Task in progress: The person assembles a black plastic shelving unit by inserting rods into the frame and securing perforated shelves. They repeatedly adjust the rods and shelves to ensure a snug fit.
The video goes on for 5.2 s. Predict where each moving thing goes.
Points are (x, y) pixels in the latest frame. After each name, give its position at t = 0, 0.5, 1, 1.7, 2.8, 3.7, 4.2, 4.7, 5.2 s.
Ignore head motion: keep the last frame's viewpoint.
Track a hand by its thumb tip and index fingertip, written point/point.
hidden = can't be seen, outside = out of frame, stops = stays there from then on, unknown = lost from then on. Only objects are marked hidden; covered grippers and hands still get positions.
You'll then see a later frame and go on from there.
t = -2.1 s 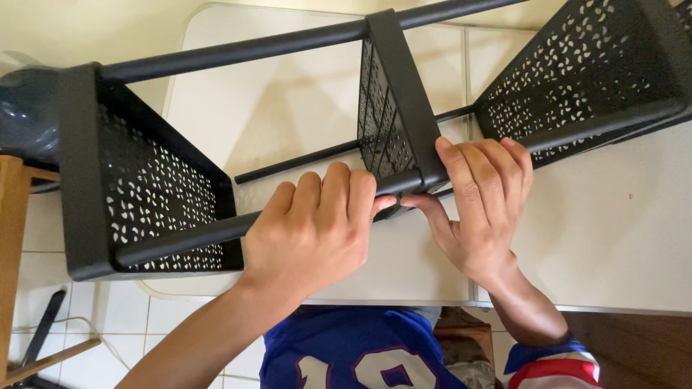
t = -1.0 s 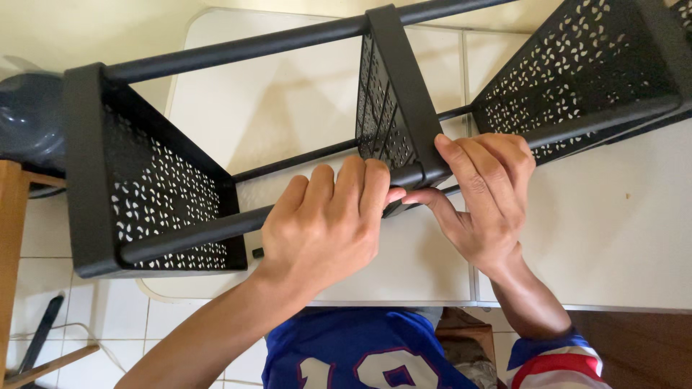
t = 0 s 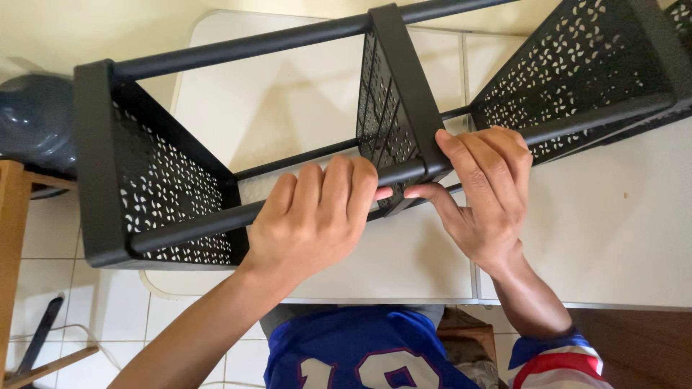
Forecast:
black plastic shelving unit: (393, 119) (394, 122) (403, 126) (449, 137) (443, 131) (428, 126) (410, 112) (401, 117) (376, 126)
left hand: (381, 182)/(345, 163) (389, 185)/(352, 194) (361, 201)/(346, 162) (279, 255)/(238, 223) (282, 243)/(246, 226) (269, 254)/(219, 239) (269, 252)/(218, 233) (256, 246)/(195, 228) (223, 245)/(172, 222)
right hand: (405, 189)/(445, 136) (406, 190)/(447, 136) (415, 172)/(441, 134) (340, 224)/(339, 183) (325, 217)/(337, 198) (434, 204)/(434, 194) (400, 195)/(412, 178) (410, 197)/(422, 177) (409, 183)/(413, 152)

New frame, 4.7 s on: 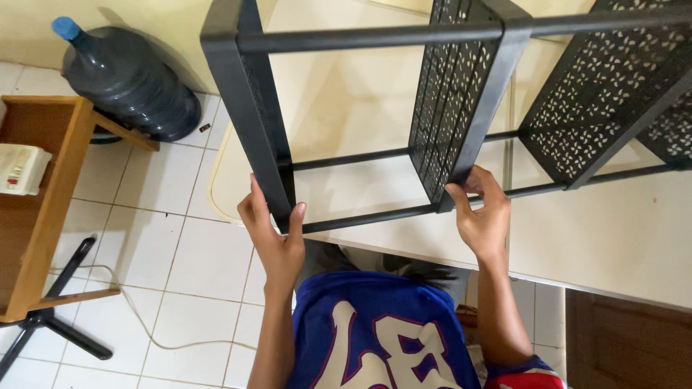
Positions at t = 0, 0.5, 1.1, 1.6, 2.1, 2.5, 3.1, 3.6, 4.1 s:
black plastic shelving unit: (460, 103) (438, 105) (423, 119) (417, 126) (394, 118) stops
left hand: (301, 204)/(252, 176) (278, 194)/(239, 163) (267, 182)/(237, 149) (267, 182)/(247, 155) (267, 211)/(246, 190) (278, 207)/(263, 198) (282, 209)/(268, 199) stops
right hand: (450, 184)/(465, 166) (453, 169)/(462, 140) (447, 159)/(453, 130) (446, 155)/(455, 130) (346, 213)/(346, 182) (327, 208)/(321, 189) (330, 206)/(325, 188) (328, 207)/(324, 188) (329, 207)/(326, 183)

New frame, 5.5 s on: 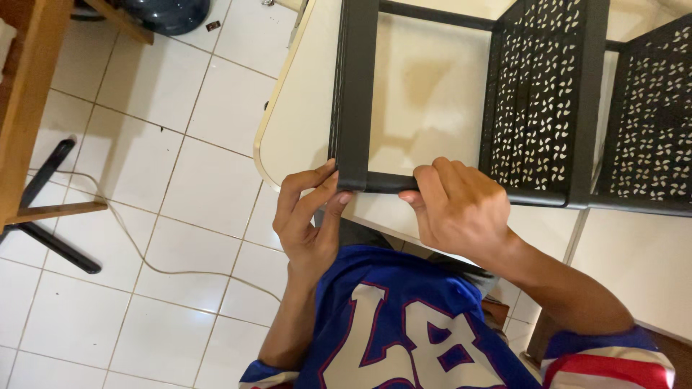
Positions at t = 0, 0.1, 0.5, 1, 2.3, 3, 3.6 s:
left hand: (348, 192)/(340, 179) (347, 192)/(341, 181) (349, 191)/(339, 182) (348, 192)/(336, 179) (349, 202)/(340, 187) (351, 205)/(337, 169) (354, 211)/(338, 179)
right hand: (402, 188)/(423, 182) (400, 190)/(426, 189) (403, 189)/(421, 191) (409, 183)/(427, 171) (402, 191)/(418, 187) (387, 191)/(410, 168) (395, 196)/(416, 199)

